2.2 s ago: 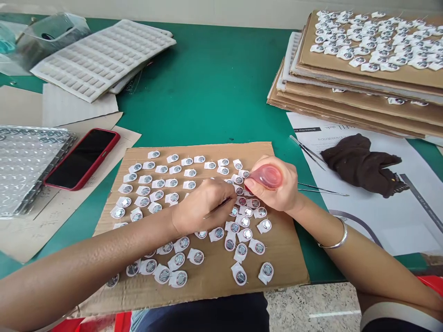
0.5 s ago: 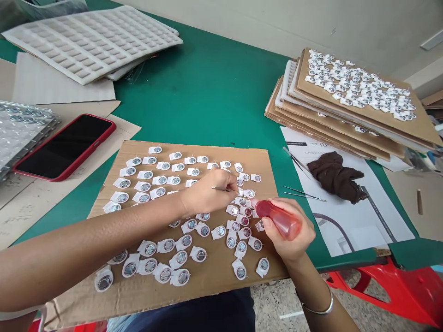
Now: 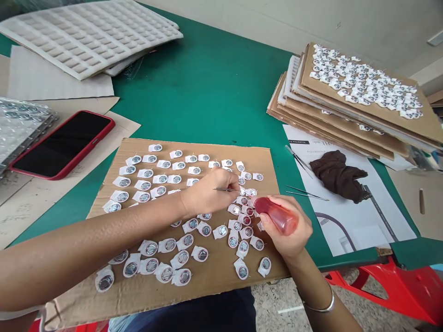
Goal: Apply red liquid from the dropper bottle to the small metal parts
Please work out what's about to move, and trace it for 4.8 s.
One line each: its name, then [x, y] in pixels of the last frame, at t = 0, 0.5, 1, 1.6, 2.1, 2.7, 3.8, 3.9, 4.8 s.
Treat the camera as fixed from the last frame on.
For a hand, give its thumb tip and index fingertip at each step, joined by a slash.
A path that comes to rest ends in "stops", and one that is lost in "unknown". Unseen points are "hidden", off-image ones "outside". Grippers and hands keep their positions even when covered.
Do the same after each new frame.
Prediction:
dropper bottle of red liquid: [276, 215] [274, 214] [273, 217] [276, 215] [280, 200] [278, 201] [282, 200] [306, 193] [277, 183]
metal tweezers: [226, 190] [226, 190] [226, 189] [225, 187] [224, 185] [224, 185] [223, 181] [218, 181] [213, 234]
left hand: [235, 192]/[236, 200] [235, 192]/[236, 200] [235, 192]/[237, 201] [234, 192]/[235, 200] [233, 191]/[237, 197] [233, 192]/[237, 198] [235, 190]/[238, 195] [234, 190]/[236, 194] [225, 214]/[223, 225]
right hand: [262, 213]/[271, 201] [260, 213]/[270, 199] [258, 216]/[269, 201] [262, 213]/[270, 200] [276, 198]/[274, 191] [274, 198]/[272, 192] [279, 199]/[278, 190] [308, 189]/[295, 184] [278, 175]/[274, 175]

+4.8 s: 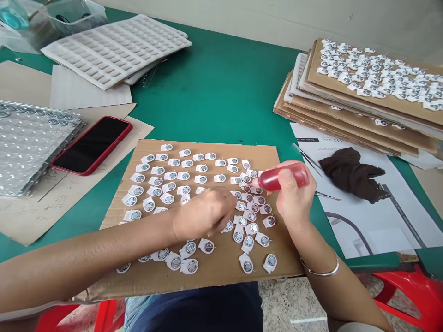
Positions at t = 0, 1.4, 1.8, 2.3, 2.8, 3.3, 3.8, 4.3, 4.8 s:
dropper bottle of red liquid: [280, 178] [285, 184] [292, 183] [300, 181] [309, 179] [318, 177] [317, 176] [314, 178] [300, 173]
metal tweezers: [218, 226] [207, 238] hidden hidden hidden hidden [223, 173] [84, 151] [131, 164]
left hand: [230, 208]/[228, 219] [216, 218]/[216, 224] [218, 224]/[197, 253] unknown
right hand: [281, 170]/[278, 171] [297, 178]/[291, 177] unknown

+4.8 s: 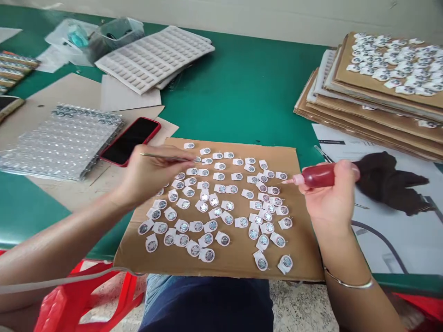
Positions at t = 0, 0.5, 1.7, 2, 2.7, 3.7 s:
dropper bottle of red liquid: [323, 175] [327, 160] [289, 172] [276, 178] [272, 181] [272, 184]
metal tweezers: [165, 157] [230, 190] [231, 219] [231, 225] [229, 240] [229, 241]
left hand: [194, 164]/[195, 159] [245, 192]/[252, 192] [239, 206]/[244, 208] unknown
right hand: [349, 162]/[333, 170] [343, 141]/[331, 156] [290, 161]/[289, 163] [264, 175]/[272, 171] [256, 180]/[266, 175] [254, 185]/[266, 177]

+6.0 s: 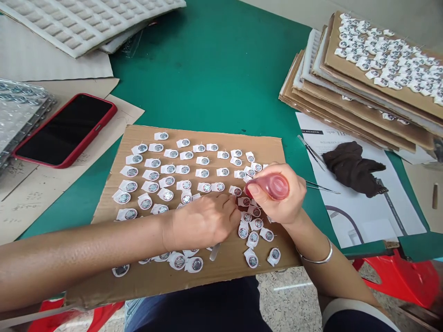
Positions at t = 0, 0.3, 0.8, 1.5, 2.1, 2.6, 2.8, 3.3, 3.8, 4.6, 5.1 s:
dropper bottle of red liquid: [269, 187] [268, 187] [268, 188] [268, 189] [268, 190] [266, 190] [266, 189] [265, 190] [264, 171] [262, 141] [241, 153]
metal tweezers: [218, 246] [218, 236] [217, 220] [216, 204] [214, 199] [214, 195] [215, 194] [214, 193] [202, 160] [203, 195] [205, 210]

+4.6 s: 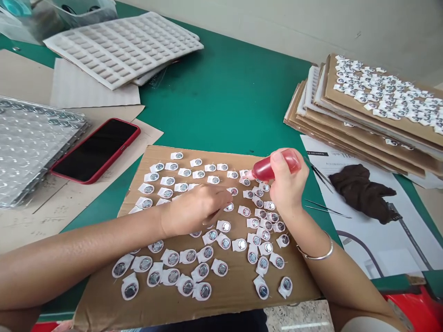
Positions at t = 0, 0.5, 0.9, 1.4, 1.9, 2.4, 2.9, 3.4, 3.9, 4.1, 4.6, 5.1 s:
dropper bottle of red liquid: [274, 166] [254, 176] [252, 178] [253, 177] [253, 179] [255, 177] [256, 181] [272, 195] [265, 194] [265, 194] [262, 197] [262, 199]
metal tweezers: [216, 215] [217, 230] [217, 243] [216, 245] [216, 243] [216, 240] [214, 237] [213, 209] [211, 209] [211, 208] [213, 207] [213, 204]
left hand: [221, 204]/[225, 211] [226, 215]/[226, 216] [226, 215]/[227, 215] [225, 215]/[228, 214] [224, 215]/[227, 214] [222, 213]/[228, 214] [222, 211]/[227, 213] [220, 202]/[223, 211] [221, 202]/[223, 211] [220, 201]/[224, 211] [224, 201]/[228, 209] [224, 200]/[224, 210]
right hand: [274, 154]/[272, 159] [239, 173]/[250, 171] [236, 177]/[248, 172] [238, 173]/[249, 171] [237, 177]/[249, 173] [240, 174]/[252, 171] [239, 180]/[252, 174] [258, 189]/[269, 181] [252, 191]/[264, 184] [251, 192]/[263, 184] [247, 195]/[259, 187] [246, 197]/[258, 188]

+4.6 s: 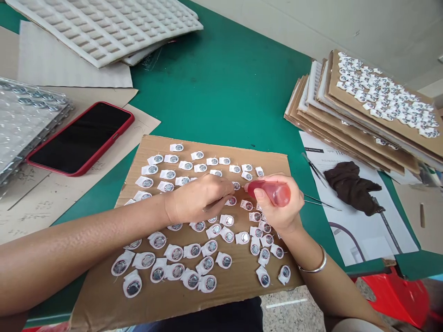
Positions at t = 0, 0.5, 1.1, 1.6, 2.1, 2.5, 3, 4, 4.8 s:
dropper bottle of red liquid: [269, 192] [269, 193] [269, 192] [273, 193] [268, 192] [267, 192] [266, 192] [321, 173] [319, 163]
metal tweezers: [218, 201] [218, 199] [218, 199] [218, 198] [217, 193] [218, 190] [218, 189] [216, 188] [243, 198]
left hand: [230, 196]/[233, 204] [230, 194]/[230, 204] [230, 195]/[229, 204] [230, 194]/[230, 204] [232, 193]/[235, 202] [234, 191]/[235, 199] [233, 191]/[235, 198] [235, 191]/[235, 193] [254, 195]/[257, 203]
right hand: [254, 190]/[266, 182] [253, 191]/[265, 183] [256, 190]/[267, 182] [258, 190]/[269, 183] [255, 190]/[266, 183] [253, 190]/[264, 183] [253, 191]/[264, 182] [345, 163]/[319, 164] [323, 152]/[313, 158]

